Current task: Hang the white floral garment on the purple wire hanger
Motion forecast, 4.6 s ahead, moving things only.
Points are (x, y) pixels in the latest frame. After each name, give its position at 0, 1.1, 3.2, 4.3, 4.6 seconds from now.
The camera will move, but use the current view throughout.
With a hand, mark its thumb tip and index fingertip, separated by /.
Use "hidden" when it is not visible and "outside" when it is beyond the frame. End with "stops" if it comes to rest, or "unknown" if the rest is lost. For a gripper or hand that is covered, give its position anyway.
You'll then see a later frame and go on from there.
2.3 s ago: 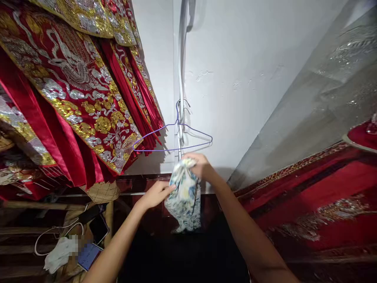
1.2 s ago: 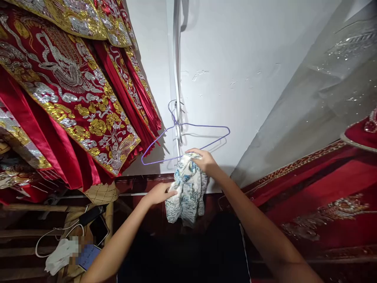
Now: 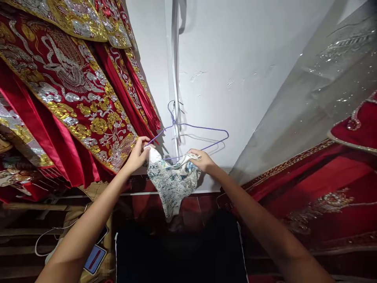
white floral garment: (172, 180) (182, 175) (183, 165) (170, 170) (172, 172)
purple wire hanger: (183, 138) (177, 135) (182, 125) (173, 139) (173, 139)
left hand: (150, 148)/(153, 143) (147, 136)/(149, 135) unknown

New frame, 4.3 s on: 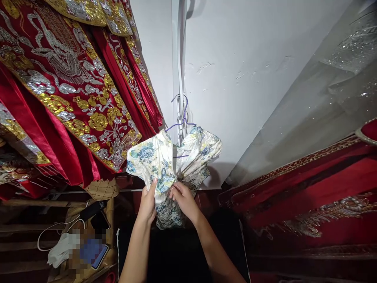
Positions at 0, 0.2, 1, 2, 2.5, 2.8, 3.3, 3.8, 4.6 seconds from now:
white floral garment: (173, 169) (175, 171) (190, 166) (178, 161) (196, 170) (197, 199) (184, 193) (176, 188) (179, 176)
purple wire hanger: (180, 138) (180, 138) (180, 138) (180, 138) (180, 138) (180, 138) (180, 138) (180, 138) (197, 140)
left hand: (157, 179)/(159, 175) (158, 182)/(154, 176) (183, 192)/(183, 196) (141, 131)/(143, 130) (176, 176)/(173, 177) (194, 178)/(196, 180) (173, 195)/(174, 194) (158, 203)/(154, 204) (152, 146)/(154, 146)
right hand: (171, 187)/(172, 193) (178, 191)/(179, 199) (187, 177)/(187, 181) (183, 161)/(187, 169) (193, 182)/(195, 189) (200, 178)/(195, 188) (186, 168)/(189, 167) unknown

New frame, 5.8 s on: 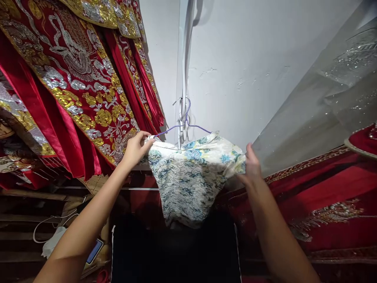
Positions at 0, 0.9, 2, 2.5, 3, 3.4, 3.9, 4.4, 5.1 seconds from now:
white floral garment: (188, 177) (159, 195) (185, 165) (175, 159) (171, 163) (175, 167) (180, 161) (180, 158) (177, 164)
purple wire hanger: (186, 138) (161, 171) (180, 136) stops
left hand: (154, 140)/(152, 137) (161, 166)/(164, 162) (172, 159)/(166, 157) (179, 178)/(178, 181) (175, 181)/(175, 181) (181, 187)/(184, 184) (179, 165)/(178, 156) (186, 178)/(181, 183) (181, 171)/(184, 169)
right hand: (238, 143)/(226, 148) (193, 174)/(193, 156) unknown

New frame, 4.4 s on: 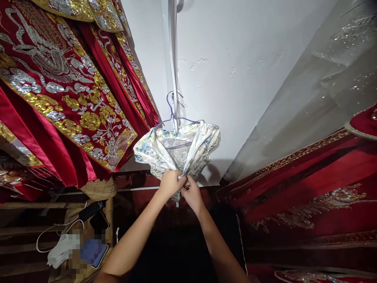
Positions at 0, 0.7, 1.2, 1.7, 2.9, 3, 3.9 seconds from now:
white floral garment: (177, 156) (174, 163) (175, 158) (175, 161) (176, 161) (178, 163) (175, 169)
left hand: (185, 176)/(181, 182) (178, 170)/(182, 168) (184, 179)/(186, 172) (184, 178)/(183, 173) (182, 176)/(184, 175) (178, 162)/(178, 161) (167, 139)/(168, 137)
right hand: (180, 186)/(181, 181) (181, 186)/(188, 192) (183, 187)/(183, 183) (184, 186)/(185, 181) (183, 186)/(187, 191) (181, 187)/(186, 192) (172, 134)/(170, 135)

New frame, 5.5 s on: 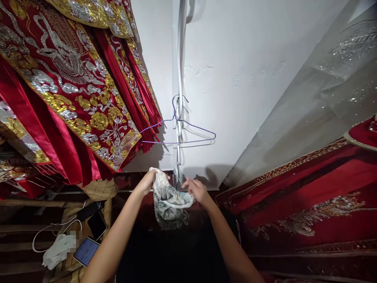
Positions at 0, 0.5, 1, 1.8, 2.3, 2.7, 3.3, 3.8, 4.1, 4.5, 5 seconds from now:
white floral garment: (170, 200) (176, 201) (176, 189) (174, 174) (187, 175) (189, 174) (171, 189) (143, 212) (183, 189) (192, 166) (188, 167)
purple wire hanger: (177, 132) (177, 132) (177, 132) (188, 137) (184, 135) (181, 134) (151, 157) (164, 175) (188, 157) (201, 119) (185, 141)
left hand: (160, 173)/(163, 172) (172, 176)/(175, 164) (164, 186)/(158, 190) (151, 144)/(156, 135) (146, 134)/(147, 131) (150, 135)/(150, 139) (148, 138)/(149, 149) (192, 147)/(202, 160) (158, 136)/(168, 141) (150, 141)/(154, 140) (163, 180)/(161, 171)
right hand: (186, 179)/(184, 188) (171, 180)/(169, 177) (184, 148)/(182, 135) (198, 162)/(194, 161) (219, 145)/(218, 145) unknown

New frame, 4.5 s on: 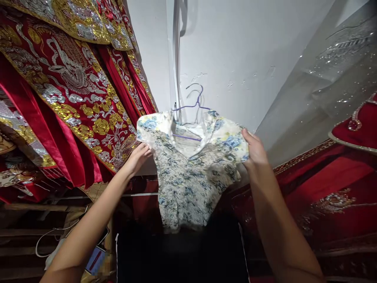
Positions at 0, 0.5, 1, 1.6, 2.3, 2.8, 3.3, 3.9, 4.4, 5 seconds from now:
white floral garment: (190, 167) (186, 168) (174, 173) (173, 167) (183, 164) (181, 172) (181, 174) (187, 169) (186, 172) (202, 173)
purple wire hanger: (194, 123) (181, 143) (181, 139) (181, 139) (181, 139) (181, 139) (181, 139) (181, 139) (181, 139) (191, 145)
left hand: (149, 144)/(154, 143) (162, 181)/(161, 173) (165, 188)/(164, 179) (172, 191)/(160, 180) (187, 186)/(189, 184) (181, 134)/(181, 136) (179, 151)/(179, 150) (180, 151)/(180, 151) (182, 156)/(182, 157) (185, 153)/(178, 137)
right hand: (241, 129)/(233, 132) (232, 149)/(226, 149) (176, 186)/(177, 197) (183, 190)/(184, 198) (182, 191)/(183, 193) (183, 193)/(184, 195) (181, 146)/(181, 147) (183, 143)/(183, 146) (182, 144)/(187, 149) (229, 148)/(246, 155)

